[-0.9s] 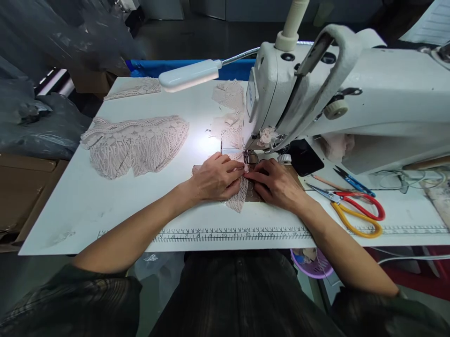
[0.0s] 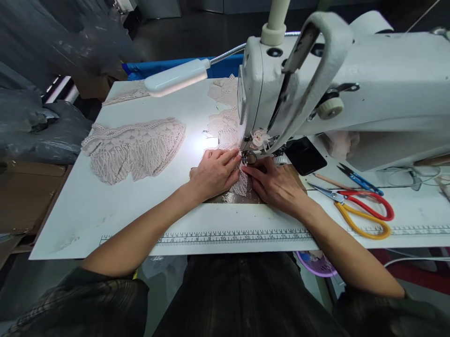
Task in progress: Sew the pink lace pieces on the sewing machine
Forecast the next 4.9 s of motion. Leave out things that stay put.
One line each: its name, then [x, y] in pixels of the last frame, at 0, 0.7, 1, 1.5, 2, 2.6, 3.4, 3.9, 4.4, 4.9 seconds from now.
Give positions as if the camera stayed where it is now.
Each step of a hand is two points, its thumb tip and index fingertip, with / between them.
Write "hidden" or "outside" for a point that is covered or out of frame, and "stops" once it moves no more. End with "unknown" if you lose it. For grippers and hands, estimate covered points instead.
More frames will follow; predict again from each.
pink lace piece: [236, 177] [232, 172] [233, 174] [231, 170] [233, 173] [233, 166] [231, 165] stops
left hand: [238, 172]/[243, 161] [231, 171]/[236, 164] [235, 184]/[236, 171] [237, 186]/[231, 189] [244, 188]/[240, 177] [231, 183]/[240, 182] [238, 188]/[243, 187] [237, 188]/[241, 191] [239, 189]/[240, 193] [233, 178]/[238, 177]
right hand: [253, 180]/[243, 171] [264, 173]/[252, 167] [252, 185]/[240, 175] [256, 182]/[243, 176] [246, 183]/[244, 181] [250, 195]/[238, 192] [254, 199]/[240, 199] [257, 181]/[243, 170] [256, 181]/[242, 171] [254, 191]/[238, 186]

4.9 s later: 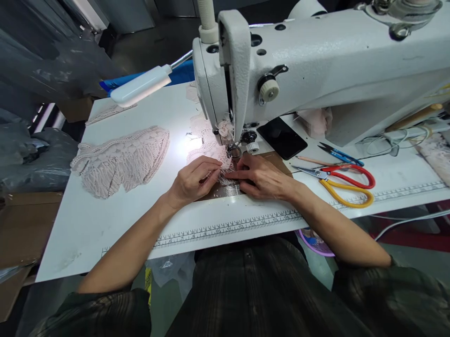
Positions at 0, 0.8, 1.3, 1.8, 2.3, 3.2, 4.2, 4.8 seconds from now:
pink lace piece: [214, 158] [214, 158] [213, 160] [210, 157] [210, 154] [209, 150] [209, 143] [208, 139]
left hand: [217, 173]/[221, 171] [226, 181]/[226, 184] [225, 187]/[228, 187] [224, 189]/[227, 187] [224, 186]/[226, 183] [225, 179]/[229, 169] [227, 176]/[227, 159] [227, 176]/[226, 160]
right hand: [241, 182]/[225, 180] [243, 173]/[228, 167] [243, 173]/[228, 167] [243, 176]/[230, 172] [241, 172]/[230, 164] [240, 172]/[229, 165] [242, 171]/[232, 164] [241, 152]/[244, 157]

